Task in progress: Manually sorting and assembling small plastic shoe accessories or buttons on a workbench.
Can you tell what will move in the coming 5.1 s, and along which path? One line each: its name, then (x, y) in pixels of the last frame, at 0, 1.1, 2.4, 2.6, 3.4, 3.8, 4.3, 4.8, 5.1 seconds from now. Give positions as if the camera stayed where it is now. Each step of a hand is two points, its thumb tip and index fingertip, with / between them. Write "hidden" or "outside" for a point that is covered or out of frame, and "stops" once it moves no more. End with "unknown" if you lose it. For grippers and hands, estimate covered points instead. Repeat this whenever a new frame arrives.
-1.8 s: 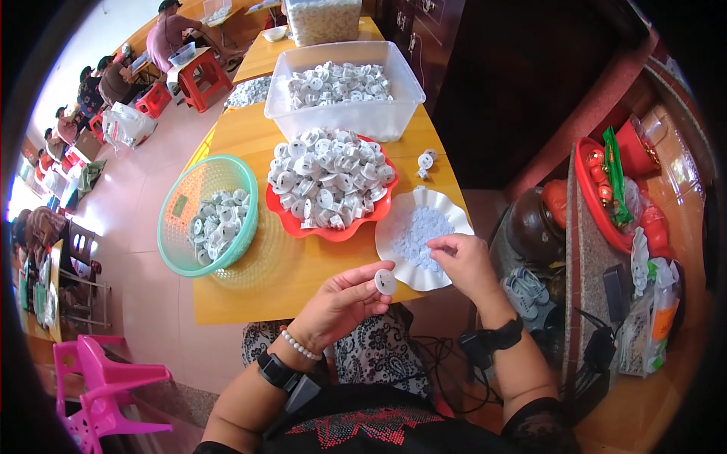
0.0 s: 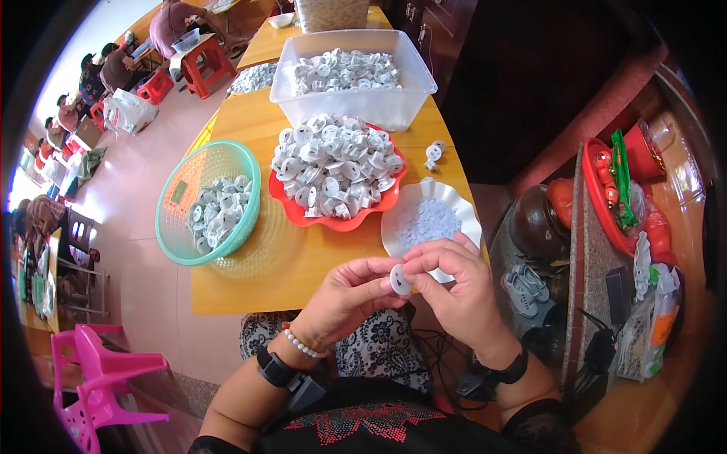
round white plastic part: (400, 280) (394, 278) (384, 290) (252, 201) hidden hidden hidden hidden hidden
round white plastic part: hidden hidden hidden hidden (310, 196) (316, 203) (356, 258) (387, 270) (397, 280)
left hand: (384, 279)/(403, 264) (380, 280)/(399, 265) (365, 283)/(379, 267) (255, 208)/(255, 189) (314, 200)/(309, 190) (313, 201)/(314, 190) (358, 255)/(359, 245) (397, 287)/(395, 245) (402, 299)/(403, 257)
right hand: (410, 276)/(411, 273) (410, 277)/(412, 277) (404, 281)/(401, 278) (429, 247)/(424, 239) (436, 236)/(437, 236) (437, 236)/(437, 233) (439, 237)/(443, 234) (427, 255)/(426, 250) (414, 272)/(413, 268)

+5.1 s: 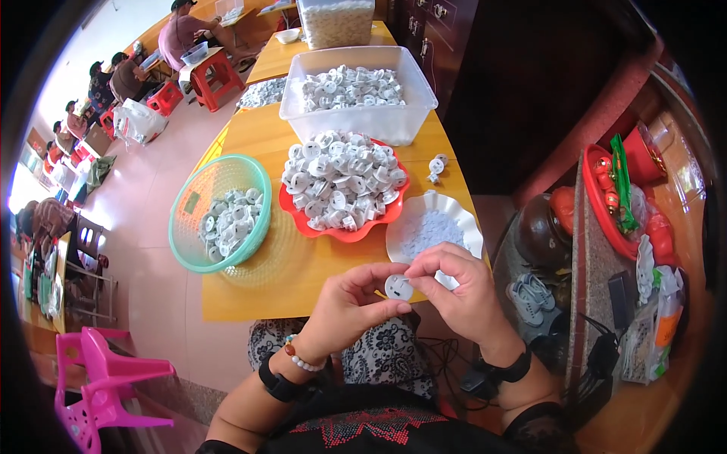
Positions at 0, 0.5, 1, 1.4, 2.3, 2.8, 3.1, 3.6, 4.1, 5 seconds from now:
round white plastic part: (399, 287) (397, 293) (399, 299) (396, 297) (395, 302) (225, 209) hidden hidden hidden hidden
round white plastic part: hidden hidden hidden hidden hidden hidden hidden (331, 211) (372, 265) (401, 279)
left hand: (404, 305)/(404, 265) (403, 310)/(405, 270) (404, 315)/(407, 272) (401, 314)/(405, 274) (400, 319)/(404, 278) (239, 215)/(225, 190) (293, 216)/(287, 190) (339, 209)/(332, 201) (364, 263)/(376, 245) (387, 284)/(405, 267)
right hand: (414, 280)/(413, 275) (416, 291)/(414, 289) (413, 296)/(411, 297) (414, 299)/(413, 295) (410, 303)/(411, 300) (436, 260)/(436, 253) (435, 258)/(438, 254) (440, 255)/(441, 251) stops

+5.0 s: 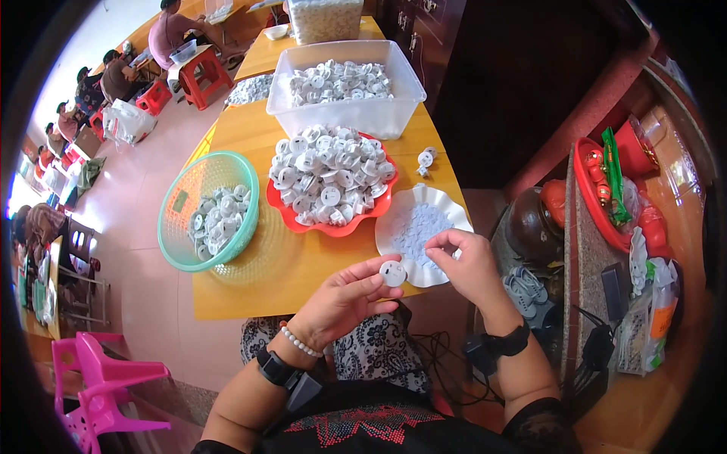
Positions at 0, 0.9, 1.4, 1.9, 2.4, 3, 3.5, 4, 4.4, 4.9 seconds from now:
round white plastic part: (392, 274) (398, 275) (400, 278) (376, 260) hidden hidden hidden hidden hidden hidden
round white plastic part: hidden hidden hidden hidden hidden (322, 202) (362, 262) (389, 268) (391, 273) (392, 279)
left hand: (378, 279)/(396, 261) (398, 287)/(405, 263) (391, 284)/(400, 260) (366, 269)/(372, 242) (279, 217)/(276, 196) (330, 205)/(325, 196) (360, 259)/(366, 243) (377, 278)/(389, 253) (375, 272)/(394, 259) (379, 273)/(398, 269)
right hand: (432, 252)/(431, 247) (418, 277)/(416, 279) (414, 278)/(418, 277) (406, 275)/(406, 272) (420, 259)/(423, 253) (424, 246)/(426, 247) (435, 246)/(432, 242) (422, 249)/(418, 248) (406, 271)/(408, 265) (408, 274)/(408, 273)

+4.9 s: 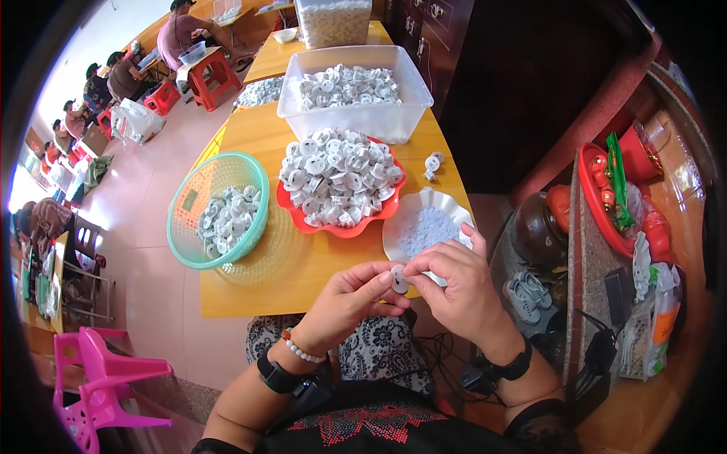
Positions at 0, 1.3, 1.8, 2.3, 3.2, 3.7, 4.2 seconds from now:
left hand: (386, 274)/(405, 270) (386, 280)/(405, 273) (383, 277)/(403, 273) (372, 273)/(388, 264) (342, 204)/(333, 197) (356, 250)/(356, 222) (381, 272)/(381, 259)
right hand: (415, 275)/(414, 274) (414, 281)/(412, 278) (415, 285)/(414, 280) (409, 281)/(402, 274) (434, 249)/(436, 247) (436, 245)/(434, 242) (429, 256)/(424, 250)

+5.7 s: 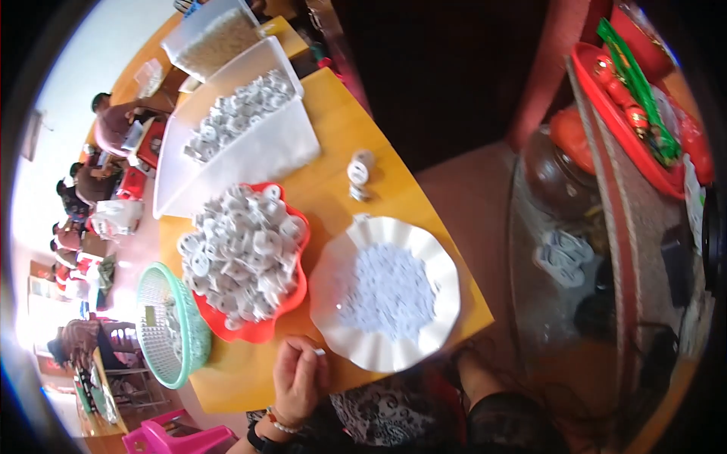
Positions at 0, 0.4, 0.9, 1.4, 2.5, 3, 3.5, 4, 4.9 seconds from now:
round white plastic part: hidden hidden hidden hidden outside (274, 446) (275, 415) (278, 384) (298, 401)
tiny pale blue plastic insert: (319, 352) (312, 353) (323, 345) hidden outside outside (291, 422) (308, 355) hidden
left hand: (301, 344)/(305, 345) (301, 351)/(305, 352) (309, 344)/(314, 345) (343, 314)/(348, 309) outside outside (291, 413)/(297, 411) (287, 400)/(287, 347) (314, 418)/(289, 378)
right hand: (412, 298)/(416, 295) (391, 305)/(395, 302) (429, 292)/(434, 289) (524, 274)/(530, 262) outside outside (304, 436)/(293, 442) (312, 356)/(312, 350) (293, 412)/(294, 411)

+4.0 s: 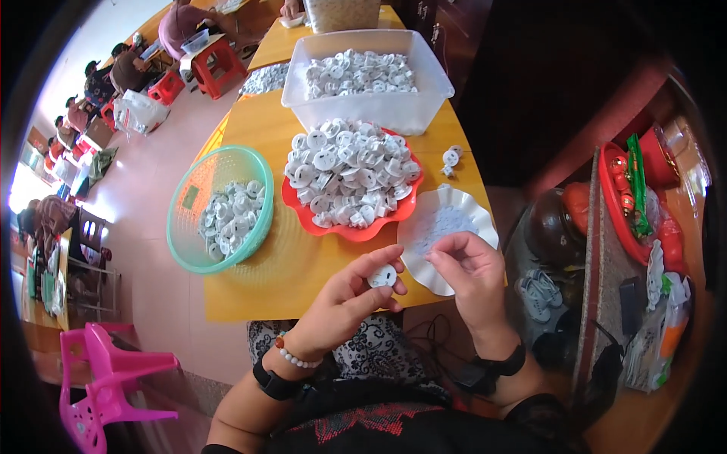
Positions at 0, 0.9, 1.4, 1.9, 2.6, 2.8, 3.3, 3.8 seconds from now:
round white plastic part: (383, 277) (399, 293) (401, 299) (400, 296) hidden hidden hidden hidden
left hand: (393, 289)/(402, 250) (407, 310)/(402, 270) (409, 316)/(406, 273) (407, 313)/(404, 272) (282, 224)/(277, 204) (325, 226)/(324, 212) (339, 215)/(338, 214) (335, 215)/(340, 213)
right hand: (432, 255)/(431, 252) (411, 292)/(417, 289) (412, 297)/(416, 292) (414, 294)/(413, 289) outside unknown

